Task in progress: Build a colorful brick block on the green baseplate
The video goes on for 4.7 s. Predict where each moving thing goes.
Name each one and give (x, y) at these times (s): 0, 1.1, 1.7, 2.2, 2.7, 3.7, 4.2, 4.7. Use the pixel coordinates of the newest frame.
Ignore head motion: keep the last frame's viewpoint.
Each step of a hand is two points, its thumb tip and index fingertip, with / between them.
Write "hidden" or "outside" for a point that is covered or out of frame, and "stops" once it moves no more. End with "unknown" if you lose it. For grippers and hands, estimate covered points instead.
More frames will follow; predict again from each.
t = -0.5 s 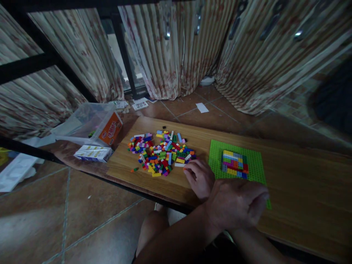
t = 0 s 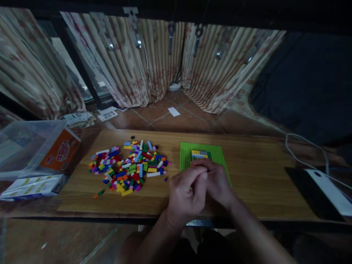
left hand: (205, 177)/(210, 173) (210, 188)/(205, 173) (211, 188)/(205, 173) (210, 187)/(205, 172) (210, 188)/(206, 173) (174, 167)/(176, 166) (98, 189)/(105, 182) (97, 202)/(97, 202)
right hand: (194, 170)/(191, 168) (213, 169)/(212, 160) (211, 168)/(212, 156) (211, 170)/(212, 159) (210, 165)/(212, 161) (212, 163)/(213, 166) (210, 164)/(211, 164) unknown

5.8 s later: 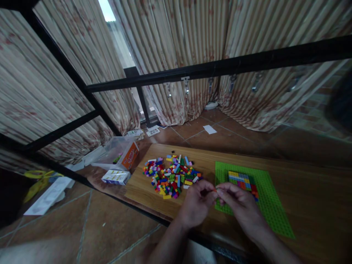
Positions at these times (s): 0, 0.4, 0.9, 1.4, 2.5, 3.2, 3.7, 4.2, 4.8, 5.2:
small dark green brick: (213, 191) (198, 184) hidden hidden hidden hidden hidden hidden hidden hidden
left hand: (218, 194)/(217, 197) (200, 187)/(201, 189) (199, 189)/(202, 192) (241, 195)/(244, 199) (251, 191)/(254, 190) (251, 193)/(250, 180) (224, 176)/(225, 169) (192, 164)/(193, 162) (243, 185)/(246, 182) (241, 181)/(236, 179)
right hand: (216, 190)/(215, 193) (211, 188)/(210, 190) (212, 189)/(205, 184) (274, 186)/(268, 185) (260, 189)/(255, 185) (254, 190)/(251, 187) (258, 188)/(257, 188) (258, 187)/(257, 189) (249, 182)/(247, 181) (237, 184)/(235, 182)

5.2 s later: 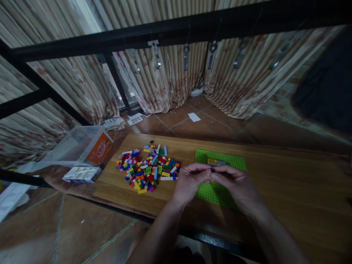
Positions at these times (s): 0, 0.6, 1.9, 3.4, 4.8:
small dark square brick: (212, 170) (244, 158) (235, 160) (236, 165) (217, 173)
left hand: (215, 172)/(211, 170) (184, 160)/(183, 158) (149, 137)/(150, 135) (208, 172)/(209, 174) (209, 176)/(212, 177)
right hand: (211, 175)/(211, 172) (243, 160)/(241, 161) (235, 161)/(232, 158) (238, 166)/(233, 163) (220, 175)/(217, 175)

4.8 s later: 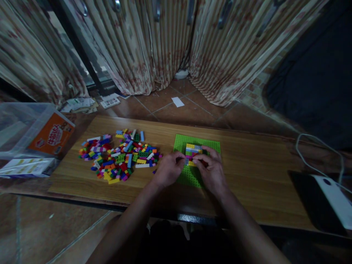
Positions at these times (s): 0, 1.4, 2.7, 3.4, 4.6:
small dark square brick: (193, 158) hidden (198, 163) (193, 160) hidden
left hand: (185, 161)/(188, 162) (183, 162)/(188, 159) (185, 159)/(188, 156) (188, 165)/(191, 164) (190, 172)/(193, 160)
right hand: (195, 159)/(193, 160) (212, 150)/(211, 152) (198, 163)/(197, 164) (194, 161)/(195, 162) (204, 155)/(204, 152)

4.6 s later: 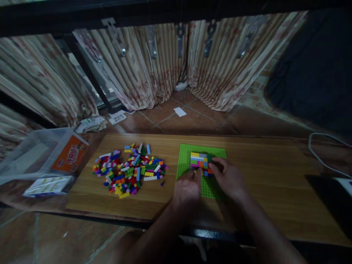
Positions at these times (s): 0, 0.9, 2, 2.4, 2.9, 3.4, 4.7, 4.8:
orange square brick: hidden hidden (158, 162) (177, 168) (201, 172) (198, 168) (193, 167) (193, 167)
left hand: (199, 182)/(201, 169) (158, 163)/(163, 163) (155, 162)/(159, 162) (178, 169)/(178, 167) (189, 178)/(189, 173) (189, 176)/(191, 173) (191, 181)/(193, 170) (191, 181)/(193, 170)
right hand: (211, 163)/(211, 161) (190, 166)/(188, 163) (199, 163)/(195, 162) (184, 175)/(183, 165) (201, 175)/(198, 173) (199, 170)/(196, 167) (195, 169)/(193, 165) (195, 169)/(193, 166)

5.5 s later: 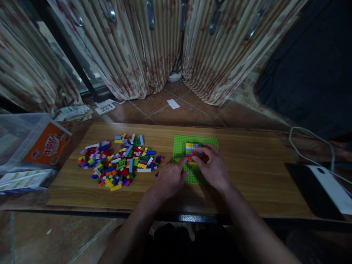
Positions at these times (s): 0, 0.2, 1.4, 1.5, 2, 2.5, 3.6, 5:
left hand: (187, 172)/(188, 159) (187, 172)/(188, 159) (178, 166)/(178, 159) (168, 162)/(171, 160) (153, 163)/(159, 160) (156, 157)/(158, 163) (184, 159)/(184, 164) (187, 158)/(187, 161)
right hand: (193, 157)/(195, 151) (192, 156)/(199, 146) (194, 151)/(201, 142) (192, 152)/(196, 144) (193, 154)/(192, 151) (201, 150)/(199, 149) (185, 161)/(183, 157) (201, 157)/(190, 154)

